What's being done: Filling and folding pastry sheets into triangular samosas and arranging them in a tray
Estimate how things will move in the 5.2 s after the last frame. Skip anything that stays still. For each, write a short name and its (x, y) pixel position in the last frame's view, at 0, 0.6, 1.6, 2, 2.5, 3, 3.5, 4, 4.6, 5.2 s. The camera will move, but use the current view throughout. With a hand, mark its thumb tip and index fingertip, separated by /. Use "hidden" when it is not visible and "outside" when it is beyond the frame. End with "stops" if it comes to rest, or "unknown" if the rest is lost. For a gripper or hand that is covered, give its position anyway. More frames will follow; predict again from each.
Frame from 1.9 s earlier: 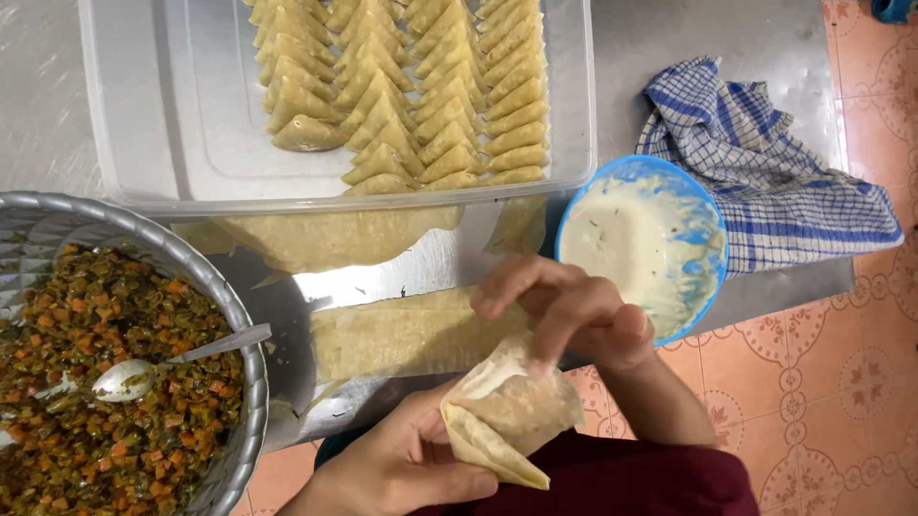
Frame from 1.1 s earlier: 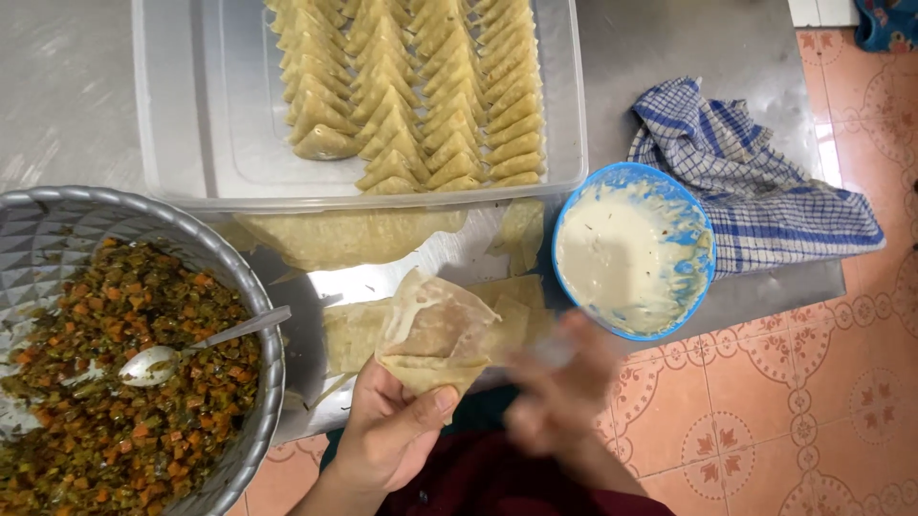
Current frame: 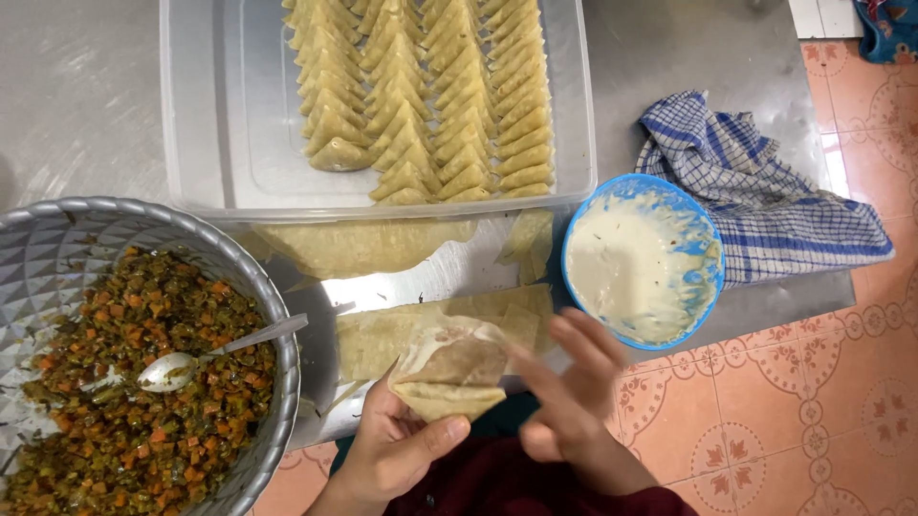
folded triangular samosa: (449, 373) (487, 349) (489, 347) (484, 350) (482, 355) (464, 328) (409, 442) (345, 188) (356, 171) (345, 170)
pastry sheet samosa wrapper: (430, 318) (430, 318) (430, 318) (430, 318) (430, 318) (430, 318) (430, 318) (430, 318) (430, 318) (424, 283)
left hand: (462, 421)/(465, 350) (475, 371)/(490, 354) (491, 371)/(471, 304) (489, 365)/(491, 346) (486, 382)/(488, 351) (480, 345)/(440, 293) (369, 431)/(378, 375) (295, 196)/(332, 180) (312, 184)/(335, 167) (383, 357)/(388, 327)
right hand: (555, 436)/(529, 350) (510, 364)/(545, 316) (515, 365)/(545, 334) (534, 363)/(537, 318) (515, 372)/(497, 312) (506, 360)/(513, 343) (483, 362)/(495, 320) (462, 327)/(456, 310) (462, 317)/(455, 306) (442, 336)/(438, 331)

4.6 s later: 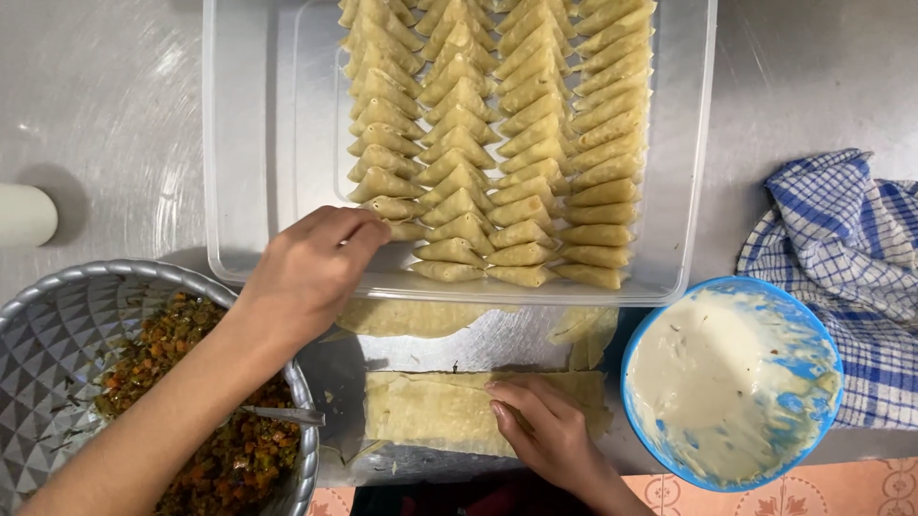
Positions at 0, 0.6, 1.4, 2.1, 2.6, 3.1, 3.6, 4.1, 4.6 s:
pastry sheet samosa wrapper: (466, 411) (451, 413) (493, 438) (499, 411) (520, 418) (515, 456) (521, 438) (516, 442) (563, 453)
left hand: (355, 244)/(378, 232) (392, 506)/(401, 475) (468, 441)/(454, 398) (483, 407)/(451, 371) (488, 447)/(492, 392) (494, 420)/(486, 400) (483, 462)/(471, 440) (487, 467)/(501, 444) (411, 361)/(394, 321)
right hand: (497, 408)/(491, 394) (473, 422)/(469, 417) (514, 432)/(538, 393) (535, 398)/(561, 380) (541, 393)/(575, 368) (523, 446)/(548, 426) (525, 453)/(519, 409) (515, 448)/(542, 418) (583, 515)/outside

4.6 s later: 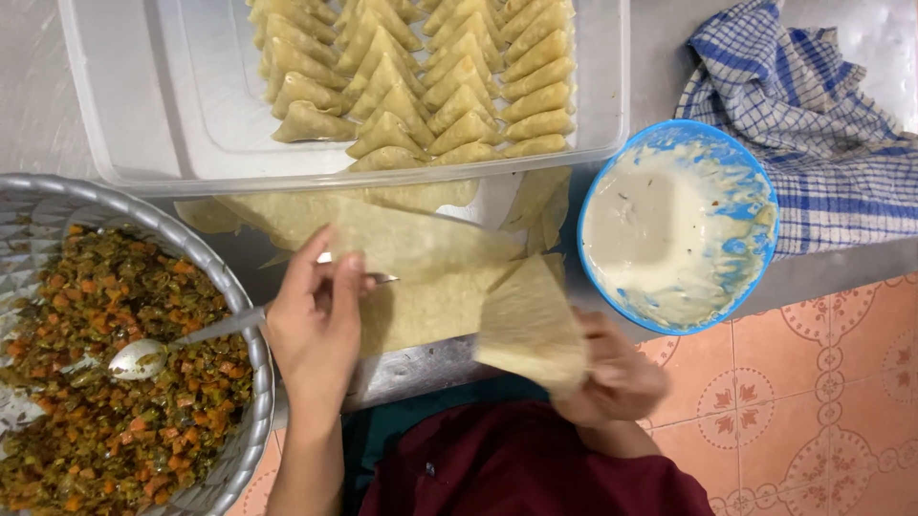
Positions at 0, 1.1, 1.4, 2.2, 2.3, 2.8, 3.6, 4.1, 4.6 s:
pastry sheet samosa wrapper: (531, 327) (489, 427) (499, 458) (177, 493) outside outside (91, 454) (37, 491) (313, 414)
metal spoon: (178, 343) (178, 343) (178, 343) (191, 355) (185, 345) (190, 342) (72, 455) (205, 376) (225, 370)
left hand: (361, 262)/(336, 224) (424, 467)/(442, 448) (488, 482)/(503, 404) outside/(200, 473) outside/(89, 511) outside/(20, 464) (162, 469)/(115, 455) (125, 478)/(80, 458) (356, 448)/(328, 389)
right hand: (558, 381)/(603, 378) (529, 389)/(533, 340) (520, 426)/(490, 405) (233, 364)/(167, 341) (224, 320)/(151, 333) (217, 314)/(177, 336) (64, 505)/outside (236, 458)/(204, 442) (354, 466)/(336, 402)

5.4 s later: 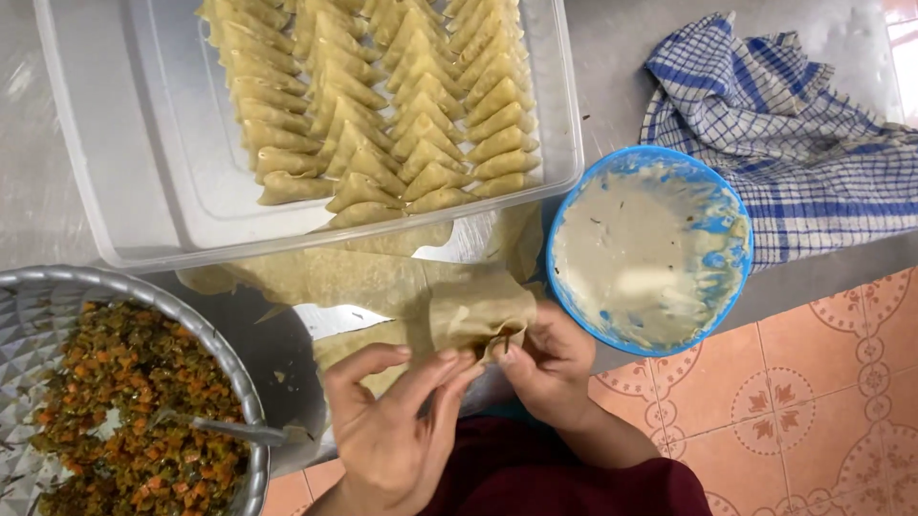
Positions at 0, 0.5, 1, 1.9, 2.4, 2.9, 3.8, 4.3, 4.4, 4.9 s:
pastry sheet samosa wrapper: (480, 318) (462, 302) (432, 310) (474, 345) (485, 362) (467, 353) (471, 397) (439, 362) (438, 367) (450, 388)
left hand: (463, 369)/(444, 353) (444, 331)/(474, 315) (454, 357)/(428, 344) (478, 403)/(460, 369) (469, 397)/(448, 303) (478, 368)/(469, 338) (461, 431)/(493, 365) (435, 386)/(438, 326) (435, 395)/(440, 335) (440, 404)/(451, 372)
right hand: (505, 348)/(502, 321) (485, 333)/(490, 307) (473, 338)/(488, 246) (488, 357)/(484, 279) (504, 376)/(501, 336) (599, 284)/(613, 242) (570, 406)/(501, 385) (516, 377)/(495, 361) (511, 370)/(491, 343) (480, 378)/(494, 337)

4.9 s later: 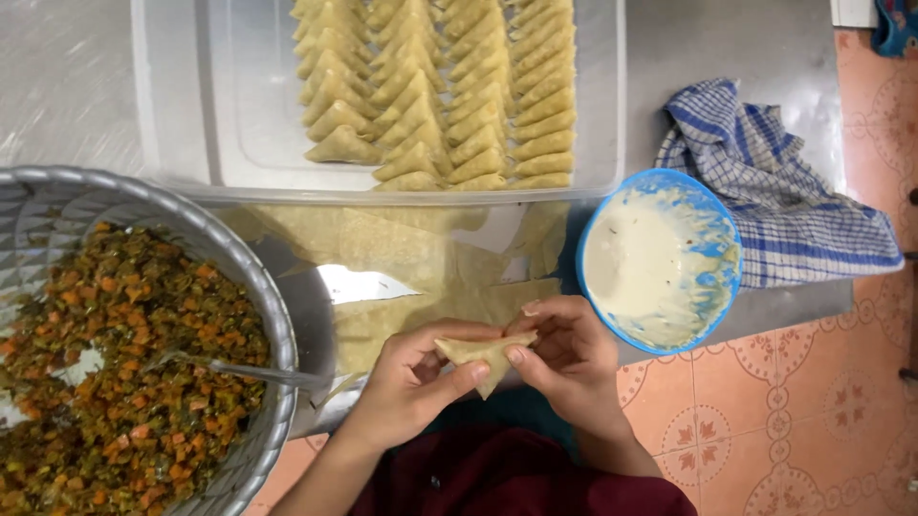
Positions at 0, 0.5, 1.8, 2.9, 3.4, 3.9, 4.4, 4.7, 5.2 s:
pastry sheet samosa wrapper: (485, 355) (451, 338) (359, 154) hidden hidden (346, 165) stops
thin pastry strip: (423, 262) (423, 262) (423, 262) (423, 262) (423, 262) (429, 246) (514, 306) (503, 276) (462, 243)
left hand: (484, 365)/(494, 338) (437, 348)/(436, 335) (336, 161)/(340, 138) (340, 156)/(369, 144) (379, 166)/(367, 168) (464, 440)/(458, 408) (506, 331)/(492, 300) (459, 307)/(427, 302) (384, 267)/(399, 229)
right hand: (512, 350)/(531, 313) (492, 350)/(486, 314) (487, 275)/(484, 265) (491, 268)/(480, 262) (485, 268)/(476, 252) (497, 266)/(479, 254) (565, 313)/(586, 304) (535, 271)/(552, 262) (551, 230)/(536, 236)

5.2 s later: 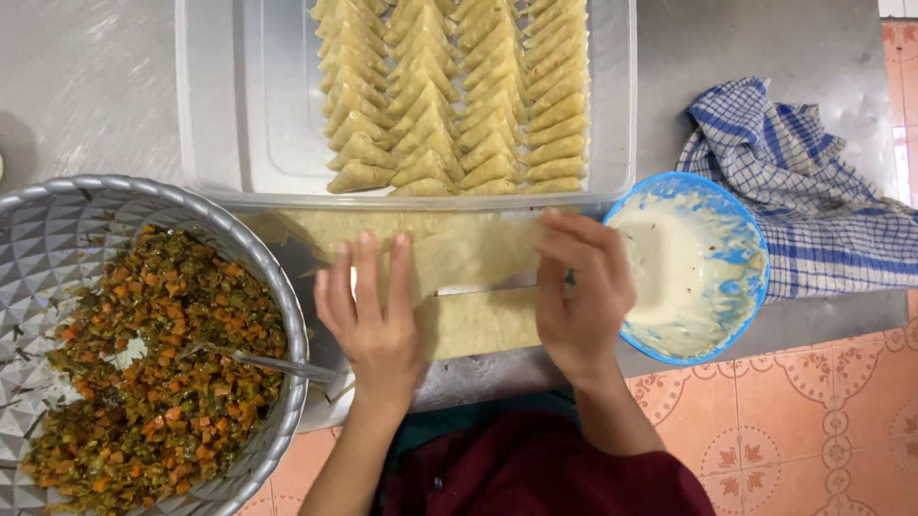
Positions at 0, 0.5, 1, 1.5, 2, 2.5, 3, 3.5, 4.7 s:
rectangular pastry sheet: (480, 321) (480, 321) (480, 321) (557, 328) (464, 341) (367, 432) (379, 385) (474, 378) (542, 324)
left hand: (388, 274)/(403, 239) (486, 340)/(462, 294) (550, 364)/(542, 336) (531, 345)/(534, 335) (411, 361)/(417, 349) (461, 494)/(499, 479) (525, 450)/(539, 449) (462, 347)/(474, 311) (500, 344)/(492, 330)
right hand: (548, 242)/(532, 247) (532, 321)/(545, 294) (568, 333)/(574, 317) (548, 344)/(569, 309) (532, 342)/(539, 334) (499, 319)/(469, 286) (481, 367)/(462, 279) (511, 363)/(535, 300) (508, 343)/(562, 262)

